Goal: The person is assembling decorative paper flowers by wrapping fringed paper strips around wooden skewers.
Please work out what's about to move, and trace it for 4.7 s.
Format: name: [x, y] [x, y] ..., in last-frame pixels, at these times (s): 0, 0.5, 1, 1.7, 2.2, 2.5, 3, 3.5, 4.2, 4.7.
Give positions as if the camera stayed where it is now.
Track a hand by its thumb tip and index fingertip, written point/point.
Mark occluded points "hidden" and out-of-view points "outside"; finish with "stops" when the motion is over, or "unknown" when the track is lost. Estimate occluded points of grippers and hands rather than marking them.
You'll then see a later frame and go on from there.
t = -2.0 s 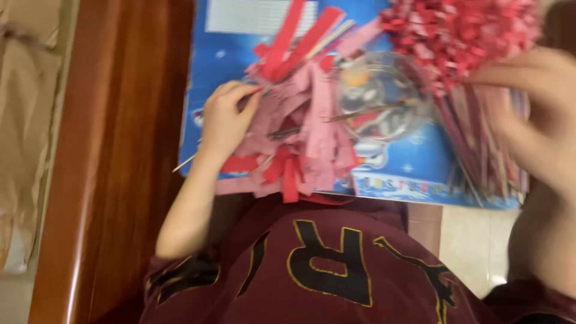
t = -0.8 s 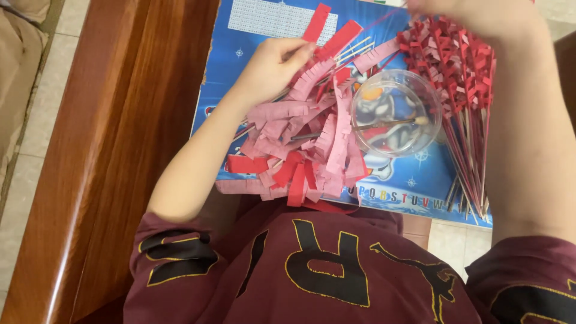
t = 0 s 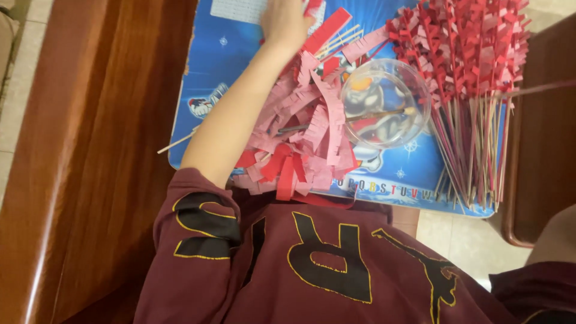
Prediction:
thin wooden skewer with one red side: [434, 62] [475, 90] [501, 81] [415, 138] [410, 152] [413, 158] [417, 158] [468, 148] [430, 180] [427, 170]
red and pink fringed paper strip: [309, 14] [285, 48] [307, 35] [400, 129] [395, 111] [380, 127] [387, 116] [391, 108] [433, 119] [474, 88]
left hand: [315, 16]/outside [303, 11]/[303, 13] [295, 11]/[298, 9] [387, 128]/[397, 119] [384, 187]/[402, 163] [351, 86]/[373, 96] [341, 82]/[352, 68] [379, 78]/[391, 61] [422, 103]/[432, 67] [414, 99]/[428, 84]

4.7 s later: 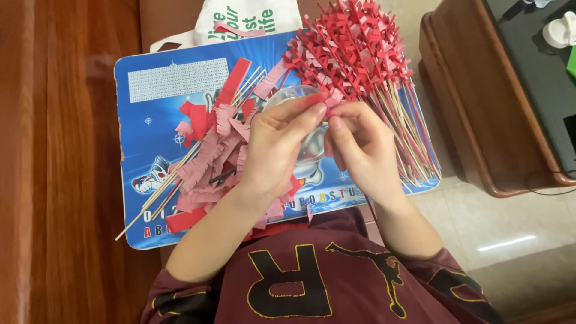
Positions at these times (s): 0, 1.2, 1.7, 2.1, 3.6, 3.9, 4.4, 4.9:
thin wooden skewer with one red side: [353, 167] [346, 176] [346, 178] [344, 179] [349, 185] [341, 177] [346, 187] [321, 143]
red and pink fringed paper strip: [334, 99] [333, 102] [334, 105] [336, 109] [335, 124] [328, 108] [325, 117] [315, 106]
left hand: [316, 112]/[324, 96] [315, 117]/[314, 93] [316, 121]/[309, 95] [311, 129]/[307, 103] [316, 133]/[316, 112] [308, 121]/[301, 100] [308, 126]/[305, 107] [274, 109]/[264, 95]
right hand: [335, 121]/[330, 116] [335, 123]/[330, 120] [330, 126]/[325, 126] [333, 127]/[328, 130] [331, 139]/[329, 140] [324, 125]/[326, 127] [326, 131]/[323, 136] [319, 155]/[325, 140]

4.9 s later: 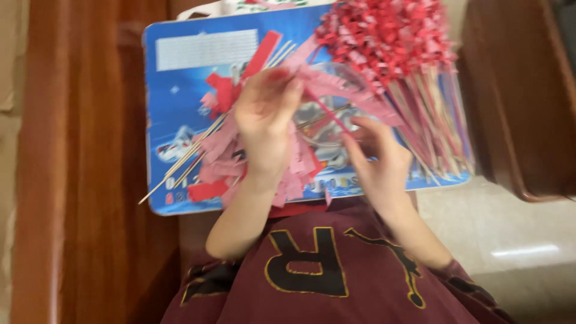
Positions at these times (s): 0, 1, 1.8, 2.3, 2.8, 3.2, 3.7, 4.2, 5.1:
thin wooden skewer with one red side: [344, 129] [331, 142] [327, 149] [328, 157] [325, 154] [322, 148] [330, 139] stops
red and pink fringed paper strip: [342, 88] [340, 122] [322, 125] [311, 127] [304, 128] [306, 130] [318, 113] [324, 108] [318, 106]
left hand: [298, 89]/[289, 73] [287, 90]/[283, 69] [288, 92]/[292, 73] [286, 95]/[302, 107] [285, 96]/[300, 100] [273, 94]/[290, 77] [286, 98]/[300, 92] [311, 101]/[321, 89] [300, 102]/[305, 87]
right hand: [340, 141]/[348, 125] [334, 148]/[332, 143] [333, 152]/[330, 154] [334, 154]/[330, 158] [329, 156]/[324, 155] [325, 153]/[321, 154] [331, 145]/[325, 147] [337, 144]/[329, 146] [339, 145]/[333, 144]

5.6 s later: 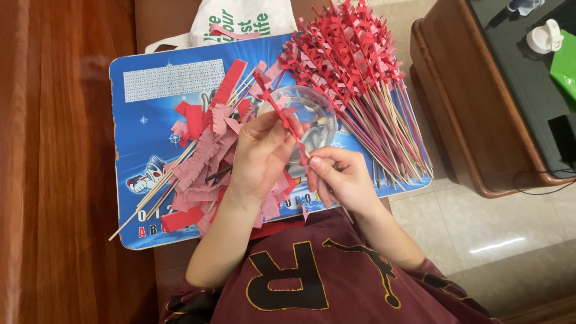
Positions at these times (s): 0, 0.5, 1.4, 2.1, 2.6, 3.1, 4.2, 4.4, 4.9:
thin wooden skewer with one red side: [303, 151] [307, 149] [305, 141] [303, 139] [302, 139] [304, 140] [292, 130] [292, 129] [291, 116]
red and pink fringed paper strip: [286, 122] [289, 121] [289, 113] [285, 107] [284, 108] [281, 111] [266, 88] [266, 86] [271, 82]
left hand: [279, 124]/[289, 115] [281, 126]/[285, 112] [284, 121]/[293, 111] [283, 120]/[292, 110] [285, 124]/[296, 117] [289, 128]/[302, 126] [273, 113]/[279, 106] [274, 115]/[284, 112] [280, 118]/[293, 114]
right hand: [317, 159]/[305, 161] [319, 157]/[305, 163] [318, 158]/[301, 156] [314, 156]/[303, 154] [321, 156]/[308, 161] [320, 155]/[305, 158] [311, 155]/[300, 151] [312, 155]/[300, 151] [319, 152]/[303, 155]

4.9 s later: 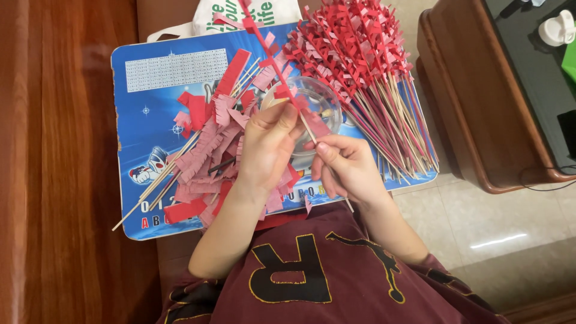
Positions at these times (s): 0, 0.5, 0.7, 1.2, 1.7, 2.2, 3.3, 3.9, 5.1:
thin wooden skewer with one red side: [296, 108] [301, 103] [300, 104] [278, 105] [279, 111] [299, 117] [300, 117] [301, 115] [310, 115]
red and pink fringed paper strip: [277, 72] [286, 70] [285, 73] [256, 71] [252, 73] [271, 77] [269, 77] [268, 78] [289, 74]
left hand: [286, 110]/[299, 105] [298, 113]/[306, 101] [295, 113]/[304, 104] [271, 102]/[274, 96] [267, 100]/[271, 100] [284, 105]/[289, 103] [286, 107]/[293, 104] [281, 104]/[287, 95] [300, 118]/[311, 109]
right hand: [324, 145]/[308, 148] [324, 142]/[310, 144] [322, 141]/[310, 139] [321, 117]/[305, 92] [339, 110]/[319, 82] [369, 111]/[355, 85] [354, 138]/[333, 122] [315, 135]/[312, 128] [329, 142]/[314, 157]

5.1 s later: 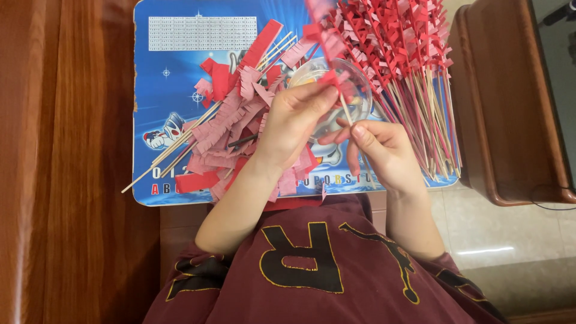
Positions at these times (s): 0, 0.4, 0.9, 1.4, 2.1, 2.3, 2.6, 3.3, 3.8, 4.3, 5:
thin wooden skewer with one red side: [340, 95] [339, 94] [336, 98] [317, 79] [306, 73] [304, 80] [315, 73] [344, 86] [345, 90] [430, 83] [421, 65]
red and pink fringed paper strip: [326, 47] [321, 46] [310, 52] [279, 20] [274, 21] [274, 25] [300, 20] [331, 41] [334, 45] [443, 27] [418, 29]
left hand: [331, 98]/[344, 89] [333, 102]/[347, 91] [340, 116]/[351, 112] [329, 104]/[338, 96] [335, 117]/[343, 119] [336, 133]/[340, 121] [338, 123]/[342, 117] [344, 115]/[356, 108] [344, 115]/[359, 118] [316, 90]/[335, 81] [314, 89]/[323, 82]
right hand: [356, 128]/[336, 142] [362, 126]/[342, 143] [370, 138]/[354, 159] [350, 135]/[327, 137] [359, 144]/[341, 163] [368, 153]/[349, 179] [352, 149]/[331, 162] [372, 145]/[354, 168] [373, 145]/[354, 167] [429, 120]/[398, 130] [399, 99]/[413, 81]

